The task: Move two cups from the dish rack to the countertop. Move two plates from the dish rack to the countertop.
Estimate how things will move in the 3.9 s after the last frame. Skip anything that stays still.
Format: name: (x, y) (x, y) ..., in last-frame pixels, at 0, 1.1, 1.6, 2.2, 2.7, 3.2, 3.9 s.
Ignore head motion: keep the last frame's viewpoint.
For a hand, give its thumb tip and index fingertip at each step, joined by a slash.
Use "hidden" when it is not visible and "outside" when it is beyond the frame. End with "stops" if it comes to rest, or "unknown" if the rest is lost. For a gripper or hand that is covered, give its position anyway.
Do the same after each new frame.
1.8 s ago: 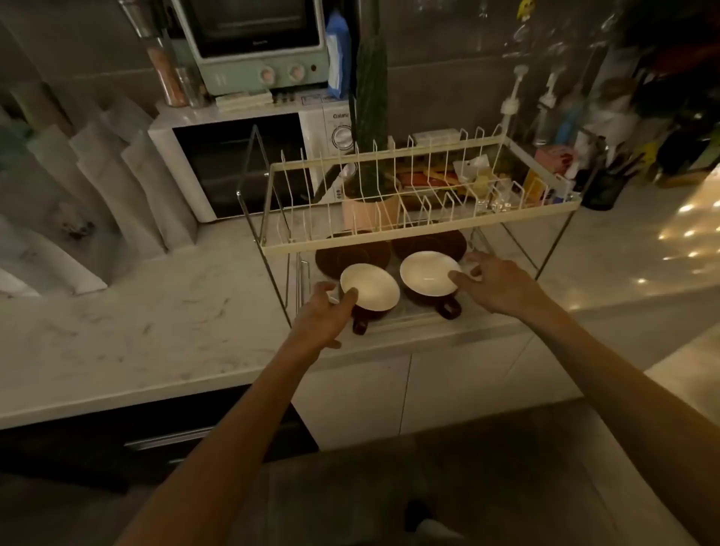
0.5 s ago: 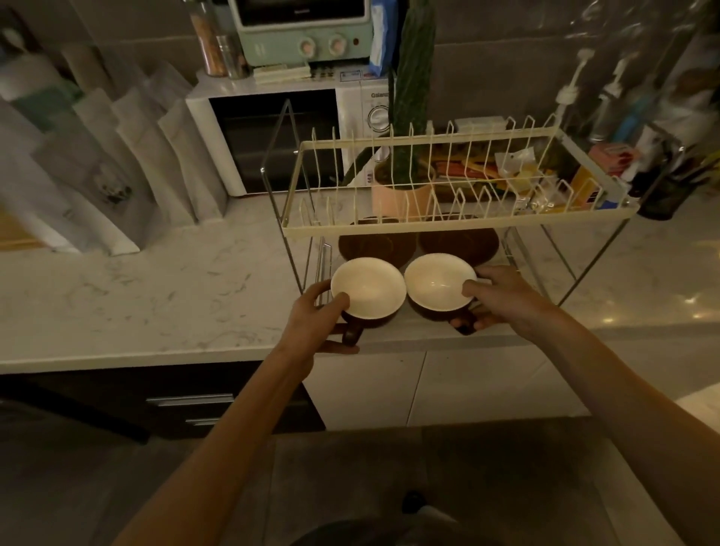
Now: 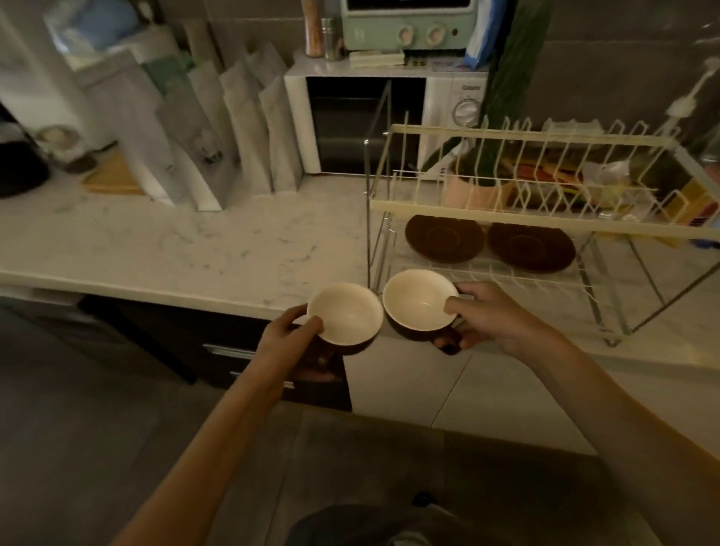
brown cup with white inside: (345, 317) (190, 261) (173, 247) stops
brown cup with white inside: (421, 303) (262, 245) (242, 233) (235, 228) stops
left hand: (323, 322)/(314, 305) (177, 272)/(173, 272) (162, 256)/(156, 258) (164, 253)/(159, 252) (162, 248)/(155, 251) (171, 238)/(161, 225) (324, 328)/(332, 294)
right hand: (446, 309)/(436, 289) (278, 251)/(284, 242) (254, 239)/(261, 235) (247, 233)/(255, 228) (239, 222)/(250, 225) (249, 215)/(265, 221) (345, 309)/(337, 285)

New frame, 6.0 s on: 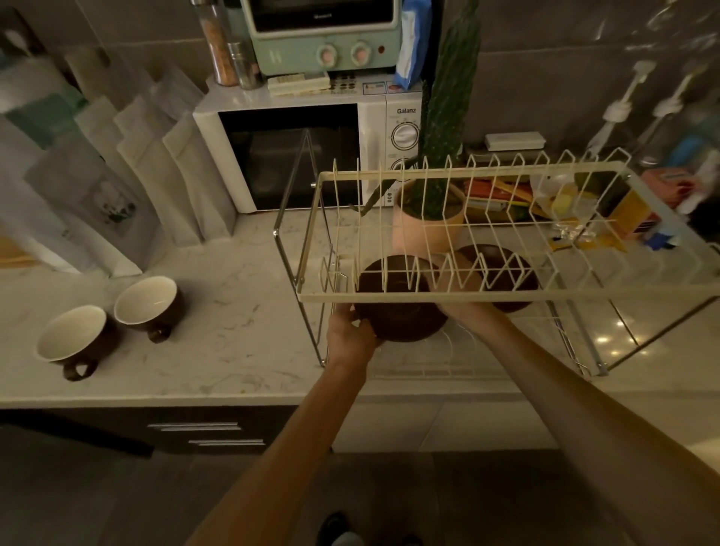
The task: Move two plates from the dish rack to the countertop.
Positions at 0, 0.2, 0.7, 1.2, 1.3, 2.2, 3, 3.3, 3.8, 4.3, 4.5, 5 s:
brown saucer: (402, 298) (406, 322) (374, 381) (279, 411) (259, 406) (259, 296) (268, 277) stops
left hand: (372, 318)/(364, 291) (371, 349)/(360, 313) (321, 410)/(321, 370) (209, 429)/(212, 392) (188, 421)/(198, 391) (212, 300)/(221, 284) (229, 279)/(236, 268) (227, 278)/(232, 268) (221, 292)/(219, 276) (249, 400)/(247, 368) (285, 426)/(282, 388) (430, 371)/(415, 327)
right hand: (435, 287)/(442, 303) (436, 287)/(436, 292) (396, 341)/(404, 340) (308, 381)/(313, 385) (291, 384)/(290, 380) (286, 308)/(283, 285) (291, 286)/(291, 270) (290, 286)/(289, 269) (251, 284)/(263, 264) (245, 384)/(241, 358) (286, 419)/(277, 387) (439, 345)/(436, 307)

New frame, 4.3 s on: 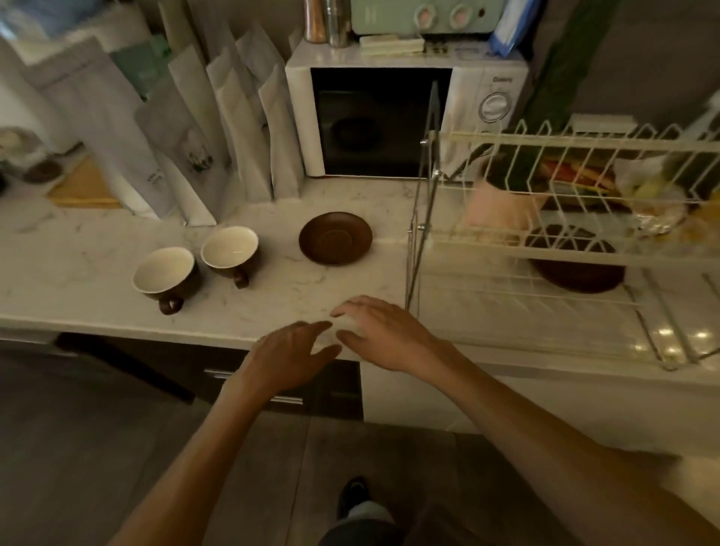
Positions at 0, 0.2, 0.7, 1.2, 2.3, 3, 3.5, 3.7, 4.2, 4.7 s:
brown saucer: (575, 259) (575, 259) (575, 259) (575, 259) (563, 267) (532, 310) (445, 367) (400, 374) (319, 331) (329, 313)
left hand: (340, 346)/(332, 318) (381, 370)/(371, 338) (530, 334)/(511, 293) (559, 265)/(542, 237) (551, 277)/(552, 263) (502, 314)/(504, 286) (407, 368)/(414, 338) (358, 372)/(364, 345) (276, 324)/(284, 302) (284, 305)/(291, 287)
right hand: (339, 330)/(331, 307) (382, 365)/(369, 336) (537, 311)/(534, 276) (592, 272)/(611, 254) (608, 280)/(610, 275) (576, 292)/(587, 296) (486, 357)/(491, 366) (443, 367)/(444, 372) (356, 320)/(354, 317) (356, 301)/(362, 290)

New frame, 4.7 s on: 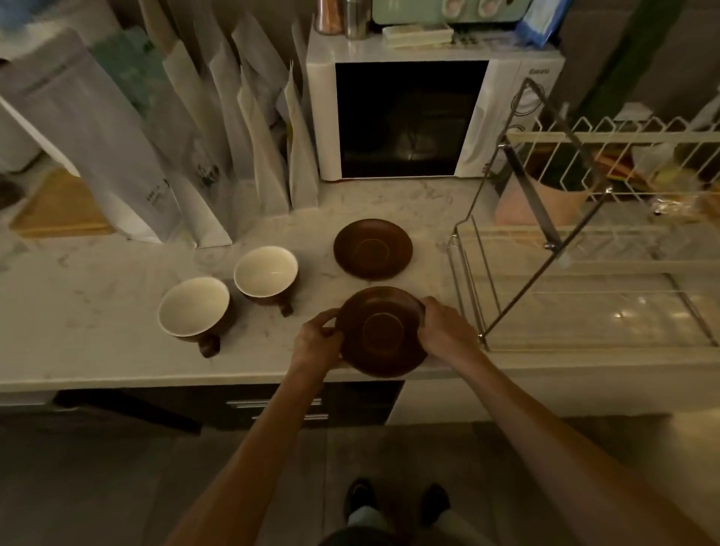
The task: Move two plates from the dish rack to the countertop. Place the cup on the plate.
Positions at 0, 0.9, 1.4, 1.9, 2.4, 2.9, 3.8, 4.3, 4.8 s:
brown cup with white inside: (267, 276) (267, 276) (267, 276) (268, 274) (298, 249) (368, 227) (375, 234) stops
left hand: (343, 332)/(345, 310) (338, 322)/(332, 309) (257, 300)/(243, 300) (263, 289)/(246, 284) (281, 261)/(268, 258) (345, 234)/(337, 226) (355, 240)/(345, 233) (348, 239)/(339, 233) (260, 251)/(255, 234)
right hand: (421, 319)/(421, 304) (405, 291)/(413, 287) (297, 253)/(308, 246) (294, 265)/(295, 258) (324, 244)/(324, 238) (392, 227)/(388, 227) (399, 237)/(395, 236) (394, 223)/(403, 225) (292, 233)/(294, 214)

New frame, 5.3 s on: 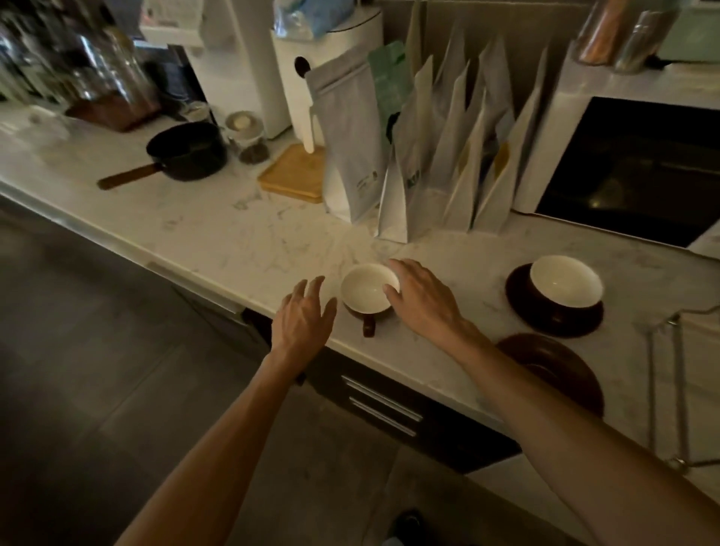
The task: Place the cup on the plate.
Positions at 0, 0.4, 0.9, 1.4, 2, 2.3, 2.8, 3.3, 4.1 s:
brown cup with white inside: (369, 293) (369, 292) (386, 290) (447, 308) (548, 366) (557, 377) (552, 378) (552, 377) (557, 397)
brown saucer: (550, 377) (550, 377) (550, 377) (550, 377) (550, 377) (550, 377) (550, 377) (550, 377) (546, 418)
left hand: (337, 298)/(320, 275) (350, 283)/(337, 276) (364, 281)/(357, 272) (422, 298)/(417, 283) (516, 353)/(513, 335) (528, 363)/(525, 344) (523, 363)/(516, 344) (518, 347)/(505, 334) (528, 377)/(524, 358)
right hand: (385, 285)/(390, 258) (391, 283)/(395, 262) (413, 283)/(411, 266) (482, 306)/(480, 283) (595, 368)/(588, 341) (599, 380)/(594, 352) (589, 379)/(589, 353) (607, 373)/(610, 362) (596, 399)/(593, 380)

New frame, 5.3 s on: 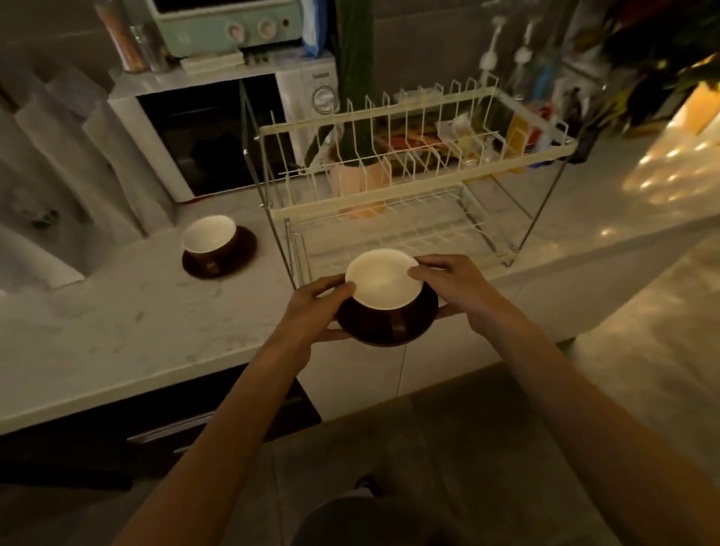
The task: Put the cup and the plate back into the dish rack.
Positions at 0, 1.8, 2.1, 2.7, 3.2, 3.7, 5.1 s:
brown cup with white inside: (384, 284) hidden (443, 203) stops
brown saucer: (387, 308) hidden (445, 228) (446, 221) stops

